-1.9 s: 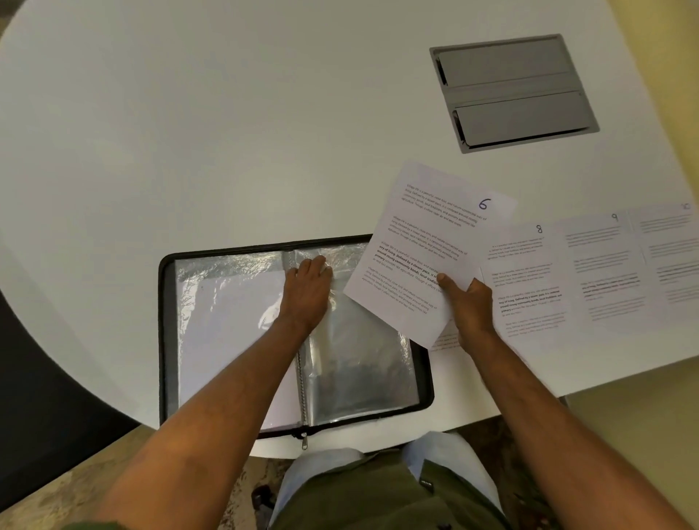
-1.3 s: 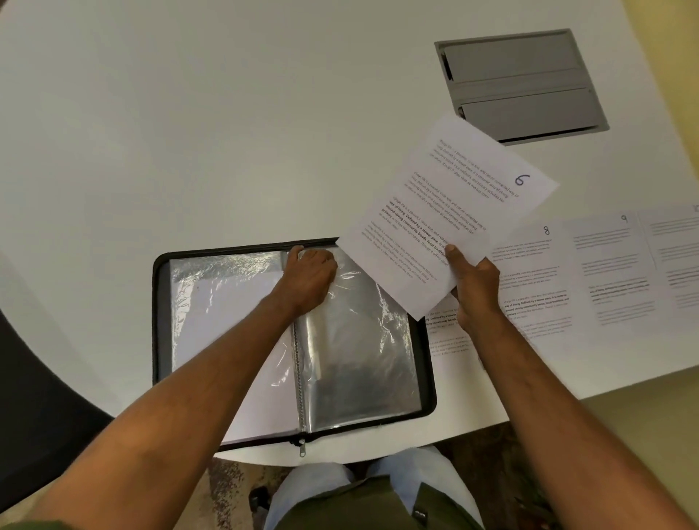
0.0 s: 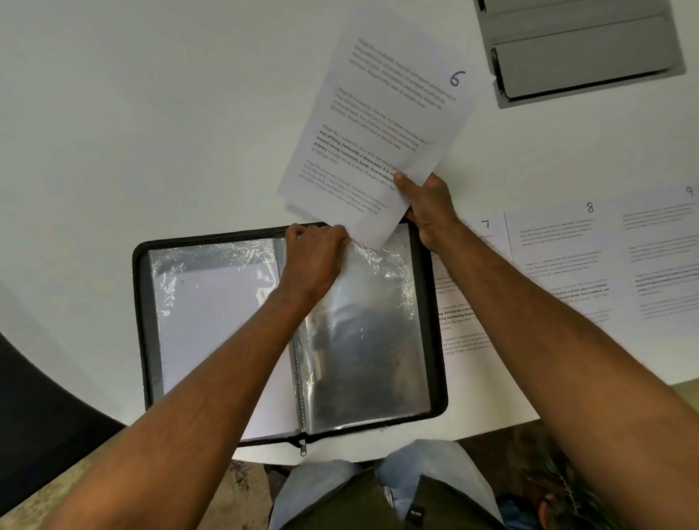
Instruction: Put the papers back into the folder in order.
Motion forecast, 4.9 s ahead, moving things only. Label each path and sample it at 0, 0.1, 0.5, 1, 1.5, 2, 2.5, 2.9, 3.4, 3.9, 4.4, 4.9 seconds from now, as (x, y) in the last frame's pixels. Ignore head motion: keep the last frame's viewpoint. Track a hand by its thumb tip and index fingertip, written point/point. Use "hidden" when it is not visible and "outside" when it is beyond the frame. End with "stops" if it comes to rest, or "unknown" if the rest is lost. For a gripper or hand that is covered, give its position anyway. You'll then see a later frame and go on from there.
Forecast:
printed sheet numbered 6: (379, 126) (378, 131) (366, 152) (363, 161) (354, 163) (344, 184) (342, 213) (346, 239) (352, 262) (354, 289) (356, 302) (357, 325)
left hand: (338, 237)/(342, 246) (336, 238)/(340, 246) (337, 232)/(343, 237) (300, 232)/(302, 240) (283, 241)/(285, 236) (285, 217)/(288, 210) (287, 217)/(287, 225) (291, 219)/(290, 224) (295, 227)/(286, 241) (290, 224)/(294, 213) (294, 231)/(302, 222) (316, 238)/(309, 241)
right hand: (394, 178)/(396, 169) (394, 181)/(396, 172) (390, 190)/(389, 179) (387, 193)/(385, 181) (383, 189)/(383, 178) (380, 206)/(375, 194) (372, 208)/(369, 198) (372, 207)/(378, 206) (373, 195)/(374, 186) (377, 222)/(370, 217) (373, 217)/(360, 216) (364, 236)/(367, 240)

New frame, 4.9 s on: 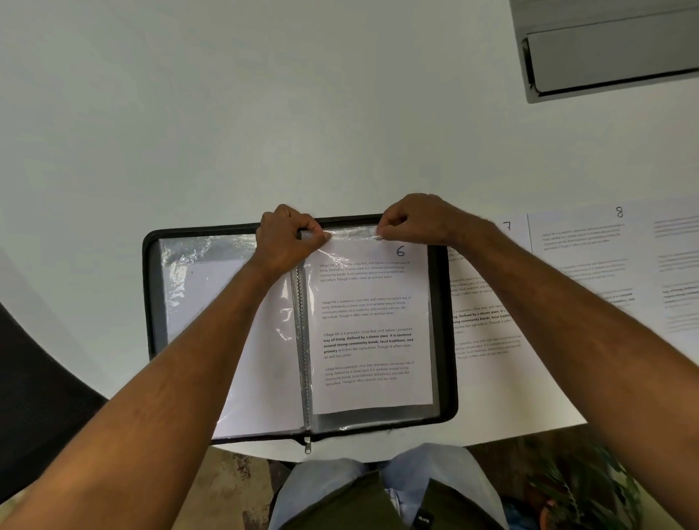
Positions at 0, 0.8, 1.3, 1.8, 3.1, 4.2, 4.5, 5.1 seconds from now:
printed sheet numbered 6: (368, 326) (370, 338) (373, 341) (344, 354) (247, 347) (230, 348) stops
printed sheet numbered 7: (484, 306) (484, 306) (484, 306) (484, 306) (484, 306) (484, 306) (484, 306) (490, 291)
clear plastic sleeve: (369, 326) (369, 326) (373, 328) (347, 339) (246, 331) (229, 337) stops
left hand: (330, 233)/(323, 236) (325, 259)/(315, 230) (333, 345)/(319, 302) (303, 337)/(307, 332) (201, 395)/(162, 361) (469, 303)/(462, 266) (472, 289)/(459, 243) (472, 290)/(454, 246)
right hand: (379, 233)/(382, 238) (397, 255)/(408, 215) (409, 331)/(418, 308) (342, 354)/(337, 350) (280, 379)/(271, 356) (538, 287)/(545, 257) (508, 268)/(533, 211) (501, 275)/(507, 234)

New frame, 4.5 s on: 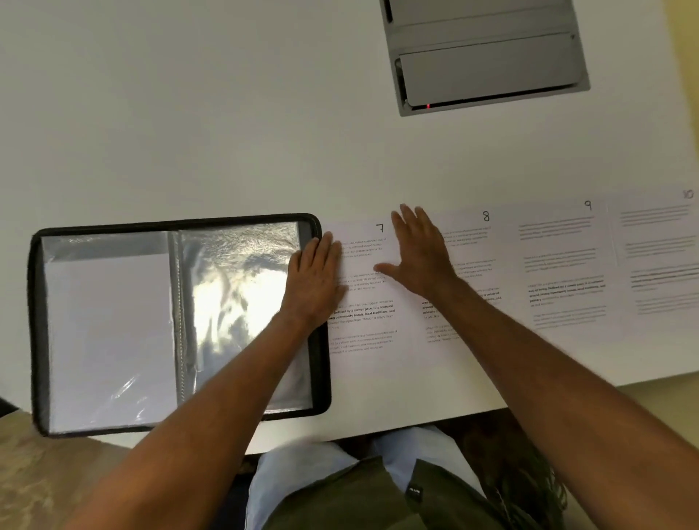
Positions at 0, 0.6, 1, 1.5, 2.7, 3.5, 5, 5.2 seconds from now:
printed sheet numbered 7: (363, 295) (362, 289) (364, 295) (375, 295) (234, 318) (251, 307) (336, 173) (327, 151)
left hand: (345, 286)/(332, 243) (344, 288)/(330, 246) (344, 292)/(332, 250) (352, 296)/(333, 256) (170, 332)/(179, 320) (197, 296)/(202, 297) (210, 266)/(212, 253) (216, 246)/(220, 225)
right hand: (375, 266)/(399, 214) (368, 273)/(376, 235) (386, 266)/(406, 244) (396, 272)/(400, 265) (266, 329)/(272, 311) (273, 324)/(284, 306) (324, 209)/(335, 212) (319, 192)/(329, 195)

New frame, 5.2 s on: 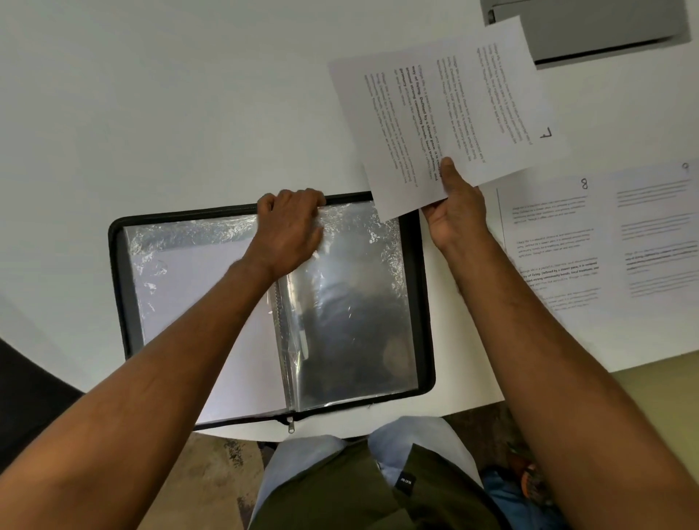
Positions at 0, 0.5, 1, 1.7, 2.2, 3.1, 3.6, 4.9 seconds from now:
printed sheet numbered 7: (446, 118) (409, 94) (369, 107) (355, 132) (352, 131) (339, 152) (338, 197) (344, 281)
left hand: (318, 228)/(320, 205) (326, 218)/(328, 225) (327, 210)/(328, 219) (329, 210)/(330, 213) (301, 210)/(293, 216) (273, 186)/(270, 181) (277, 193)/(275, 203) (285, 201)/(288, 206)
right hand: (437, 164)/(436, 167) (406, 138)/(414, 136) (380, 151)/(384, 142) (377, 167)/(376, 150) (376, 158)/(376, 142) (368, 172)/(364, 152) (364, 156)/(360, 149) (353, 200)/(341, 199)

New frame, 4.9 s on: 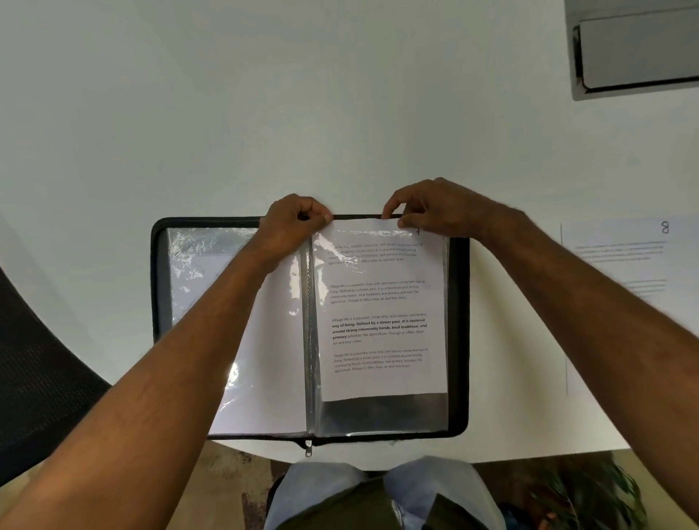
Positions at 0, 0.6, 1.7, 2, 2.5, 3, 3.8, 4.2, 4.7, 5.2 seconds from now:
printed sheet numbered 7: (381, 308) (376, 343) (379, 346) (364, 350) (266, 357) (256, 336) (238, 335) stops
clear plastic sleeve: (381, 330) (381, 330) (381, 338) (366, 343) (263, 343) (254, 325) (237, 323) stops
left hand: (329, 217)/(331, 223) (340, 233)/(333, 234) (336, 379)/(332, 334) (333, 370)/(334, 350) (239, 357)/(247, 328) (197, 365)/(195, 357) (247, 398)/(230, 362) (382, 375)/(379, 347) (536, 328)/(531, 283) (580, 275)/(569, 229)
right hand: (401, 224)/(387, 221) (396, 258)/(384, 254) (424, 354)/(445, 326) (394, 368)/(387, 372) (232, 402)/(243, 366) (240, 414)/(241, 386) (387, 387)/(369, 354) (497, 385)/(493, 343) (637, 351)/(667, 311) (616, 345)/(675, 293)

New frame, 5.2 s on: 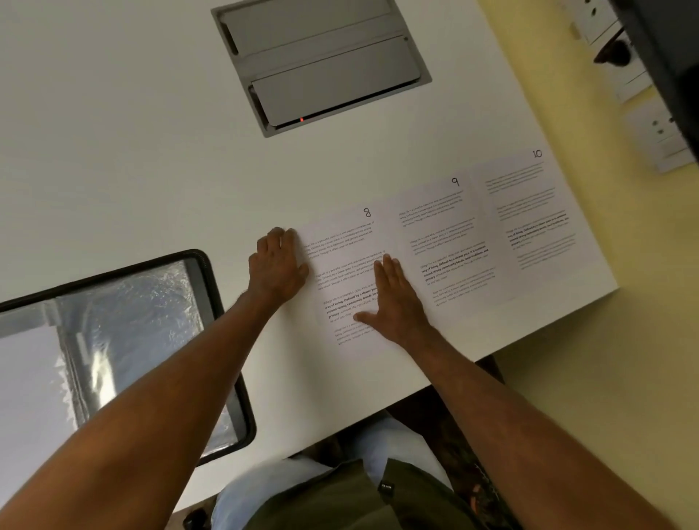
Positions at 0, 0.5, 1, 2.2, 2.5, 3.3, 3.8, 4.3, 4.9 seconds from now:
printed sheet numbered 8: (347, 282) (346, 286) (324, 300) (116, 347) (153, 305) (173, 237) (171, 222) (171, 187) (112, 175)
clear plastic sleeve: (137, 355) (137, 355) (137, 355) (137, 355) (137, 355) (146, 382) (135, 381) (120, 380) (120, 374)
left hand: (305, 268)/(287, 234) (311, 263)/(297, 255) (279, 301)/(286, 295) (45, 342)/(62, 339) (65, 323)/(76, 312) (83, 335)/(85, 320) (85, 331)/(87, 319) (84, 297)/(93, 302) (85, 294)/(95, 300)
right hand: (354, 315)/(382, 260) (353, 313)/(381, 261) (344, 304)/(371, 267) (144, 353)/(156, 335) (158, 313)/(172, 297) (176, 251)/(191, 238) (174, 238)/(189, 235) (161, 224)/(183, 214) (133, 217)/(140, 205)

